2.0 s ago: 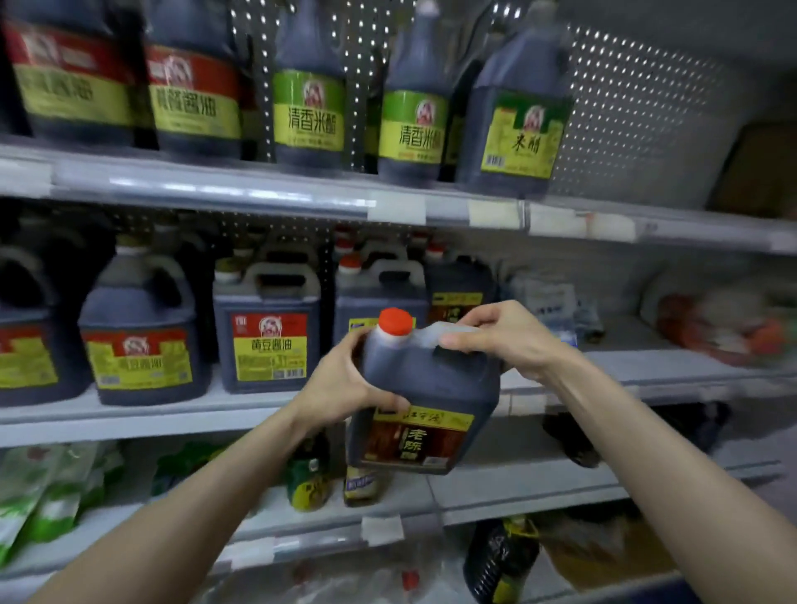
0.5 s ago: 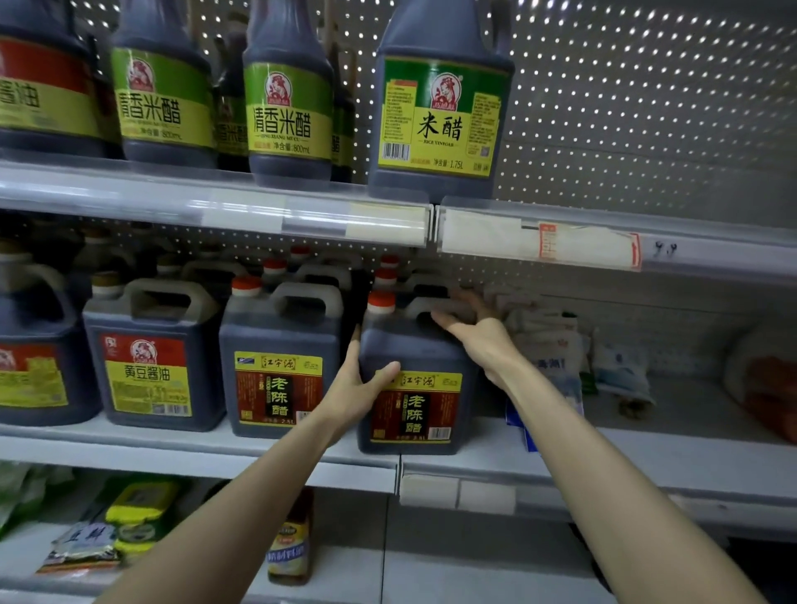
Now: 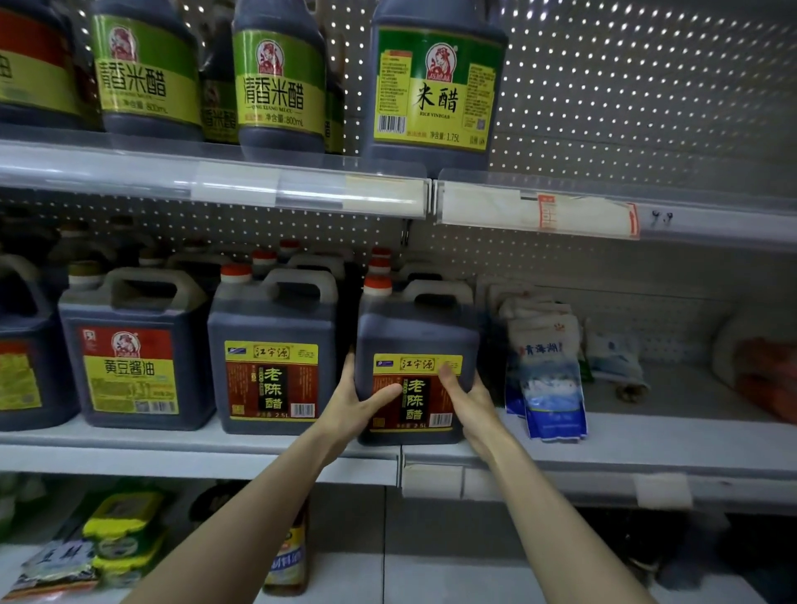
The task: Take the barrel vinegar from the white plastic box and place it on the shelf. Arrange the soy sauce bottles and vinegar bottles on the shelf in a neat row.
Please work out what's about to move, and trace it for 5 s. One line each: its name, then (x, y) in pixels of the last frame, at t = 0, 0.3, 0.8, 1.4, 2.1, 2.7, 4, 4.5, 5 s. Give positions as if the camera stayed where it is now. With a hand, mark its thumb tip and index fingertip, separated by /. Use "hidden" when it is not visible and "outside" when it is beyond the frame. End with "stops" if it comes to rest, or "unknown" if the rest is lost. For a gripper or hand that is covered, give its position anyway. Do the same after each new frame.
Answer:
left hand: (400, 387)/(374, 348) (395, 381)/(378, 349) (391, 387)/(372, 359) (390, 388)/(373, 362) (378, 352)/(351, 317) (187, 119)/(154, 73) unknown
right hand: (438, 364)/(444, 356) (435, 365)/(445, 358) (433, 366)/(443, 360) (432, 368)/(442, 361) (449, 340)/(483, 315) (387, 121)/(424, 106) unknown

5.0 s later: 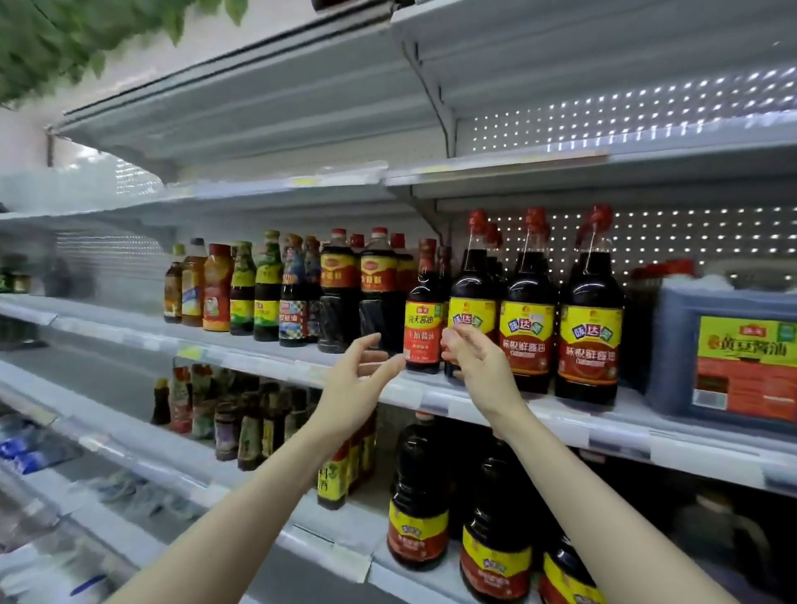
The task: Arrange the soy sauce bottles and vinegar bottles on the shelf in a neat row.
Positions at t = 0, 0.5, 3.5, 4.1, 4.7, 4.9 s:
left hand: (401, 349)/(381, 327) (382, 330)/(384, 321) unknown
right hand: (444, 327)/(444, 319) (403, 314)/(418, 312) unknown

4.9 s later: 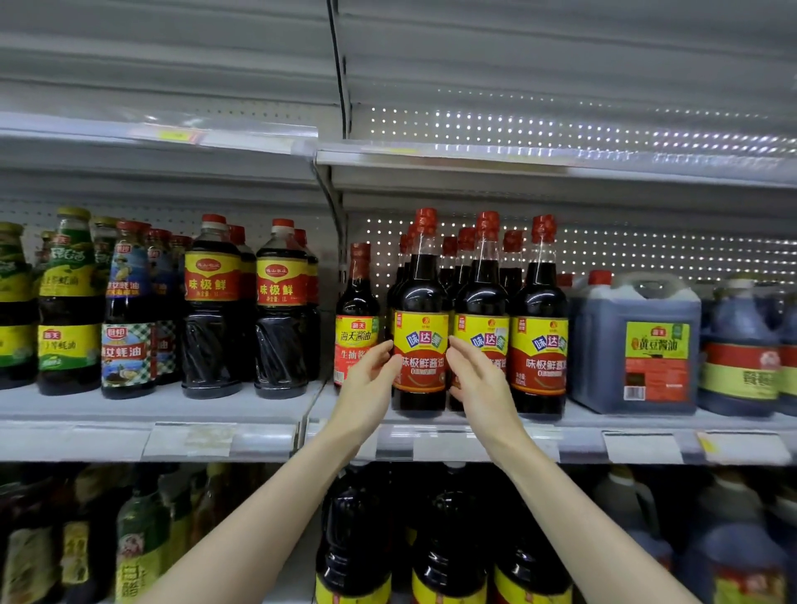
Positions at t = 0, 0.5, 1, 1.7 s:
left hand: (399, 353)/(397, 336) (418, 349)/(403, 327) (419, 351)/(404, 326) (417, 345)/(416, 322)
right hand: (447, 346)/(443, 331) (441, 341)/(439, 326) (433, 343)/(437, 326) (430, 334)/(432, 324)

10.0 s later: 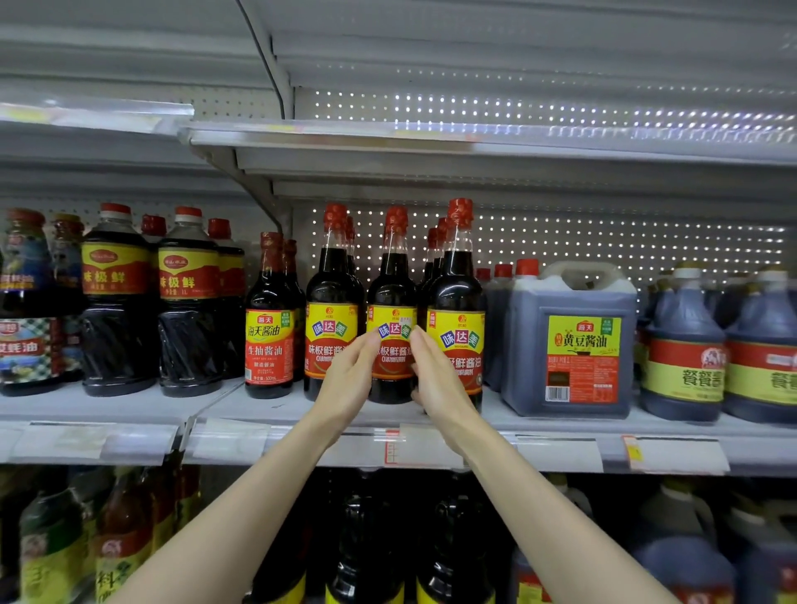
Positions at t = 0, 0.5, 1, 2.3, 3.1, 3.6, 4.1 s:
left hand: (380, 331)/(394, 323) (444, 353)/(423, 322) (449, 368)/(427, 325) (447, 367)/(422, 342) (443, 365)/(418, 341) stops

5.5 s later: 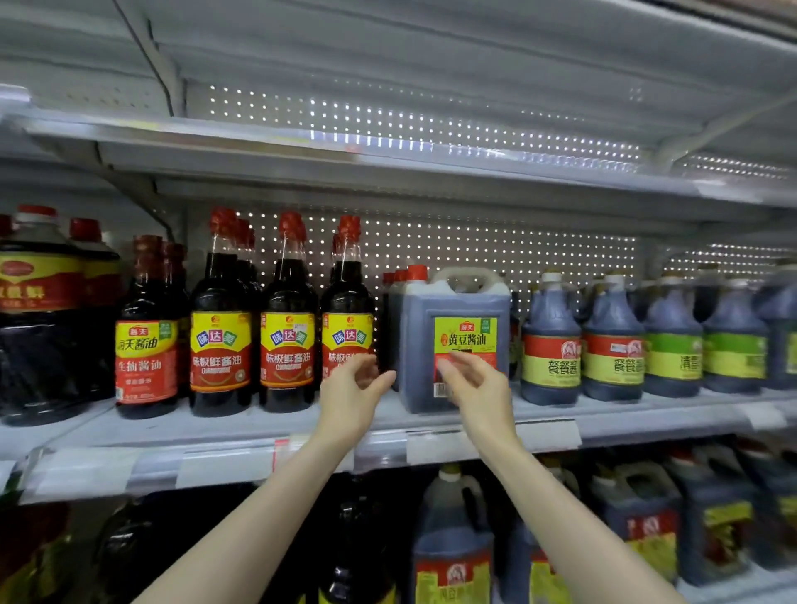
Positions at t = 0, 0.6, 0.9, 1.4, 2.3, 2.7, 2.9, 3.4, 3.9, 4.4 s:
left hand: (392, 369)/(376, 354) (452, 373)/(416, 335) (449, 372)/(419, 321) (443, 371)/(415, 325) (436, 367)/(411, 328) (435, 368)/(408, 328) (436, 366)/(407, 329) stops
right hand: (437, 362)/(443, 352) (487, 349)/(504, 318) (489, 344)/(500, 314) (483, 345)/(491, 317) (477, 343)/(485, 316) (474, 342)/(480, 319) (474, 341)/(480, 320) (471, 339)/(479, 320) (468, 340)/(473, 329) (469, 340)/(472, 329)

